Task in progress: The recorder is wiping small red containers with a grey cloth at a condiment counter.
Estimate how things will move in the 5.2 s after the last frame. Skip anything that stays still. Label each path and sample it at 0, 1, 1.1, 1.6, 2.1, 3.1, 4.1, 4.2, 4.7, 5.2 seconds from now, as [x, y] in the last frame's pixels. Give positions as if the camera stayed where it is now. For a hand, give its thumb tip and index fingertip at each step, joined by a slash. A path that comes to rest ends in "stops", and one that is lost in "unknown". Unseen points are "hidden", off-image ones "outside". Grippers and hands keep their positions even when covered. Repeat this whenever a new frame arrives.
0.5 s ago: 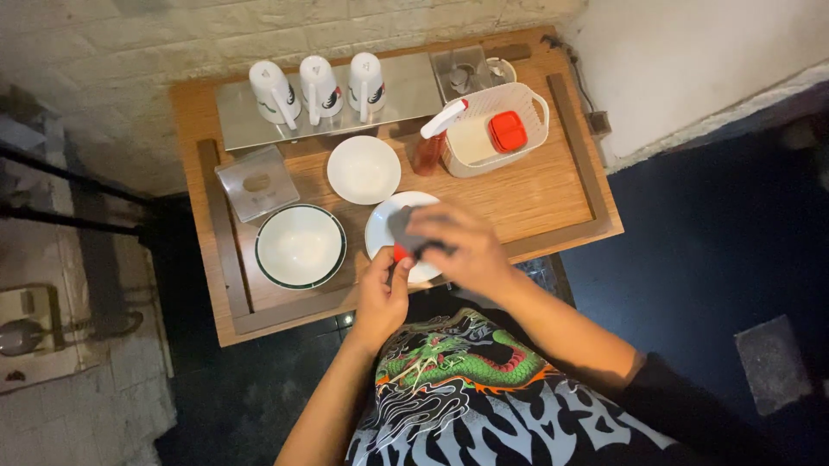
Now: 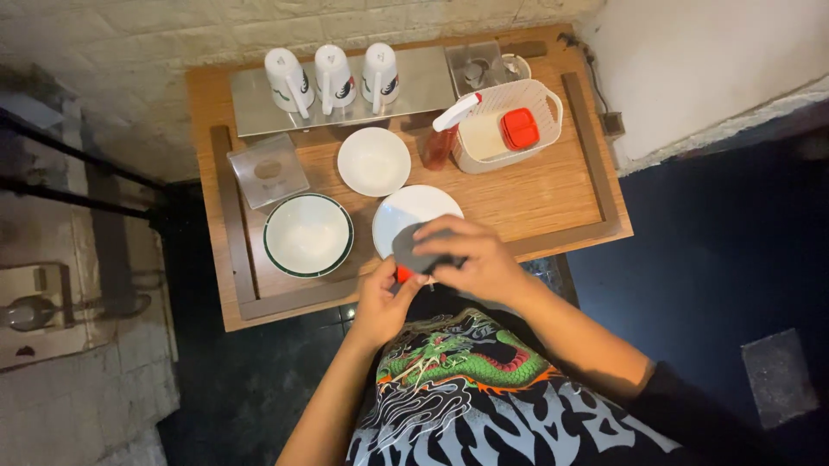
small round red bowl: [405, 272] [412, 272] [414, 259] [419, 250] [412, 251] [445, 227] [554, 202] [563, 189] [576, 198] [570, 194]
grey cloth: [421, 249] [431, 248] [433, 233] [438, 211] [428, 216] [478, 210] [608, 168] [608, 157] [639, 167] [637, 175]
left hand: [419, 281]/[420, 262] [443, 271]/[434, 250] [442, 271]/[433, 251] [441, 271]/[433, 254] [440, 265]/[430, 247] [475, 243]/[468, 216] [582, 216]/[561, 192] [588, 208]/[570, 197] [595, 211]/[585, 192] [590, 210]/[575, 184]
right hand: [438, 271]/[421, 253] [454, 269]/[433, 253] [451, 254]/[432, 232] [447, 226]/[435, 204] [436, 235]/[425, 214] [494, 231]/[481, 207] [616, 182]/[611, 158] [610, 163]/[604, 144] [644, 183]/[644, 157] [642, 181]/[636, 162]

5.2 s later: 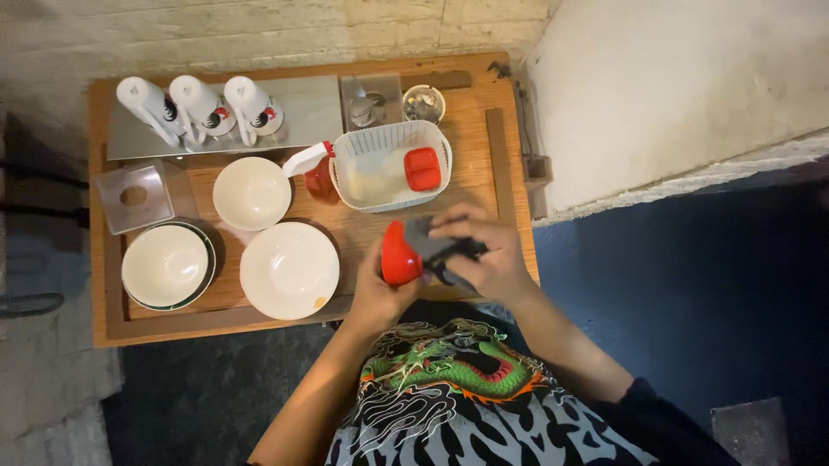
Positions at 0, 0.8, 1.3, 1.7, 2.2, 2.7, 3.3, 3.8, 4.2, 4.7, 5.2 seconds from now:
small round red bowl: [399, 254] [416, 266] [407, 273] [412, 257] [409, 241] [421, 265] [396, 214] [376, 186] [376, 193] [365, 180] [360, 162]
grey cloth: [440, 250] [443, 246] [430, 257] [440, 262] [425, 274] [450, 236] [450, 251] [417, 252] stops
red divided sauce dish: [422, 168] [422, 168] [422, 168] [422, 168] [422, 168] [422, 168] [422, 168] [422, 168] [411, 183] [407, 195] [402, 195]
left hand: [421, 273]/[405, 244] [433, 280]/[429, 264] [430, 286]/[432, 268] [432, 285]/[427, 256] [420, 281]/[424, 259] [428, 292]/[432, 268] [399, 236]/[394, 218] [382, 204]/[385, 206] [384, 211]/[383, 215] [385, 205]/[380, 187] [377, 160]/[408, 154]
right hand: [449, 256]/[437, 236] [445, 247]/[437, 223] [443, 271]/[427, 248] [449, 273]/[437, 251] [439, 291]/[424, 269] [457, 231]/[456, 214] [448, 243]/[449, 238] [422, 259]/[422, 243] [411, 183]/[407, 173] [406, 187]/[402, 186] [406, 192]/[412, 186]

